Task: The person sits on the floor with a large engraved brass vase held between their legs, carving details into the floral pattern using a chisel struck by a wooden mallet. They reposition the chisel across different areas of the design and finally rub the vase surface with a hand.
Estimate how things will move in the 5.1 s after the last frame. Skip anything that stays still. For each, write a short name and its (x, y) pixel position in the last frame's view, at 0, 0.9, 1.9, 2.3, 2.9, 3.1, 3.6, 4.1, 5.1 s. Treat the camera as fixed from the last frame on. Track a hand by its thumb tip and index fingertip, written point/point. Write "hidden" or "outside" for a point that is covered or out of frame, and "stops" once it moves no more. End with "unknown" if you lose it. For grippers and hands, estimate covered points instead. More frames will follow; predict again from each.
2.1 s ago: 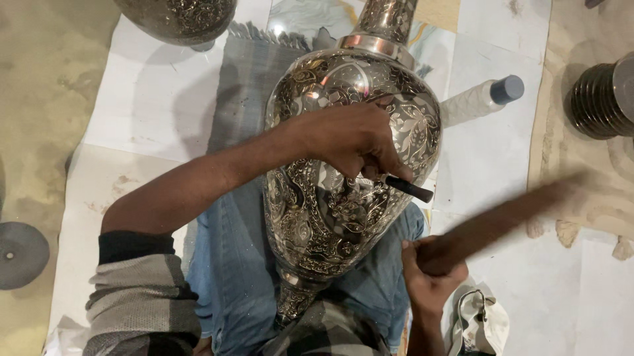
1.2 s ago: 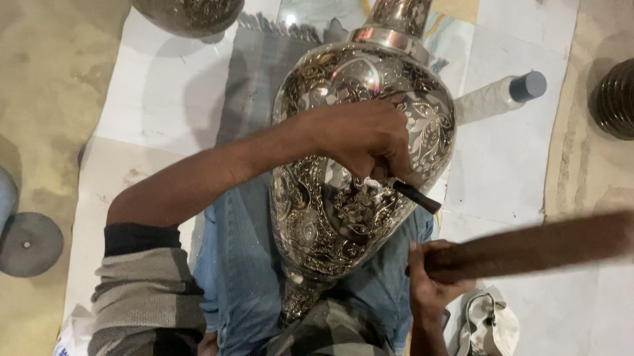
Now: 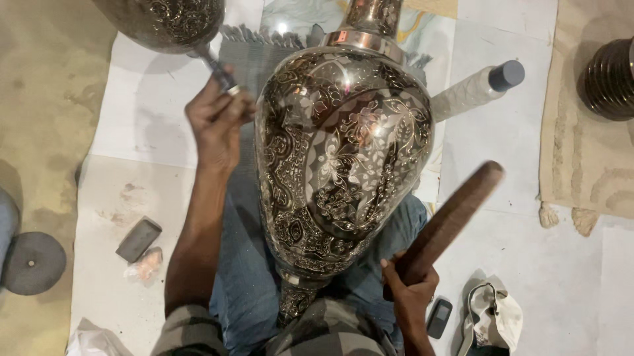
small black chisel: (224, 78) (284, 108) (210, 187) (180, 200) (194, 193) (199, 193) (202, 195) (207, 192) (215, 192)
wooden stick mallet: (448, 225) (397, 227) (423, 233) (448, 242) (459, 235) (460, 251) stops
thin flat-handled brush: hidden hidden hidden hidden hidden hidden (425, 190) (390, 174) (373, 187)
left hand: (243, 93)/(232, 65) (303, 127)/(297, 99) (223, 177)/(222, 169) (180, 184)/(189, 181) (215, 181)/(211, 181) (219, 180)/(215, 181) (223, 181)/(223, 182) (224, 182)/(223, 184) (233, 180)/(226, 180)
right hand: (382, 263)/(395, 258) (349, 271)/(361, 257) (393, 256)/(409, 245) (427, 243)/(428, 242) (442, 235)/(460, 227) (422, 220)/(442, 207) (415, 187)/(430, 167) (400, 161)/(399, 147) (395, 176)/(380, 174)

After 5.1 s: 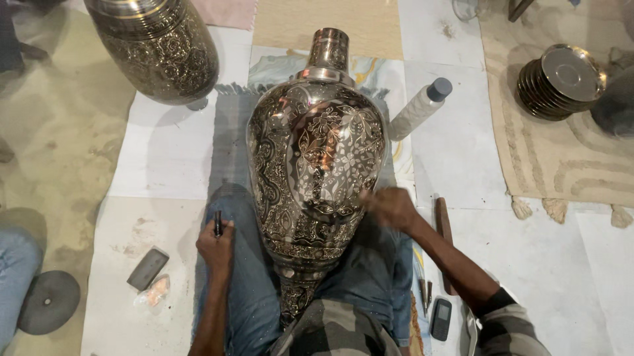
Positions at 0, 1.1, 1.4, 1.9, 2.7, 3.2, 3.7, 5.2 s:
small black chisel: (218, 224) (222, 224) (223, 225) (225, 224) (227, 224) (229, 222) (226, 223) (189, 251)
thin flat-handled brush: (359, 200) (357, 197) (359, 206) (383, 140) (347, 118) (315, 237) (292, 143) (354, 161)
left hand: (233, 211)/(228, 213) (238, 212)/(235, 213) (240, 212)/(235, 213) (242, 213)/(238, 215) (245, 211)/(242, 214) (246, 208)/(243, 211) (245, 208)/(242, 211) (194, 239)/(187, 229)
right hand: (376, 187)/(362, 187) (377, 183)/(359, 187) (378, 184)/(359, 180) (370, 165)/(357, 154) (356, 183)/(337, 181) (321, 196)/(300, 204) (307, 159)/(279, 160) (363, 172)/(356, 177)

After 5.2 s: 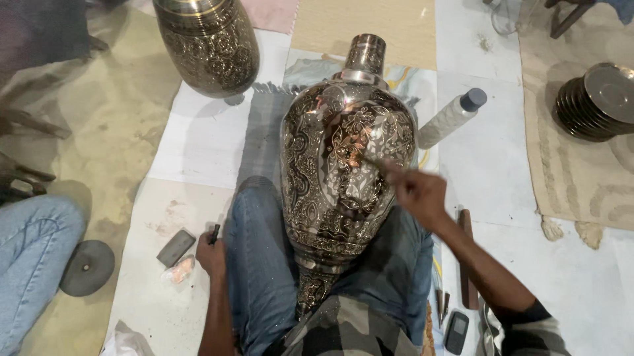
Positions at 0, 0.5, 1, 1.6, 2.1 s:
small black chisel: (214, 235) (219, 240) (222, 244) (218, 249) (214, 254)
thin flat-handled brush: (379, 165) (331, 121) (316, 255) (376, 177) (446, 131)
left hand: (218, 226)/(213, 216) (222, 232)/(218, 223) (227, 233)/(217, 229) (289, 117)/(297, 115) (312, 117)/(326, 121)
right hand: (387, 176)/(380, 180) (337, 150)/(318, 147) (328, 205)/(303, 213) (395, 196)/(384, 189) (446, 136)/(440, 143)

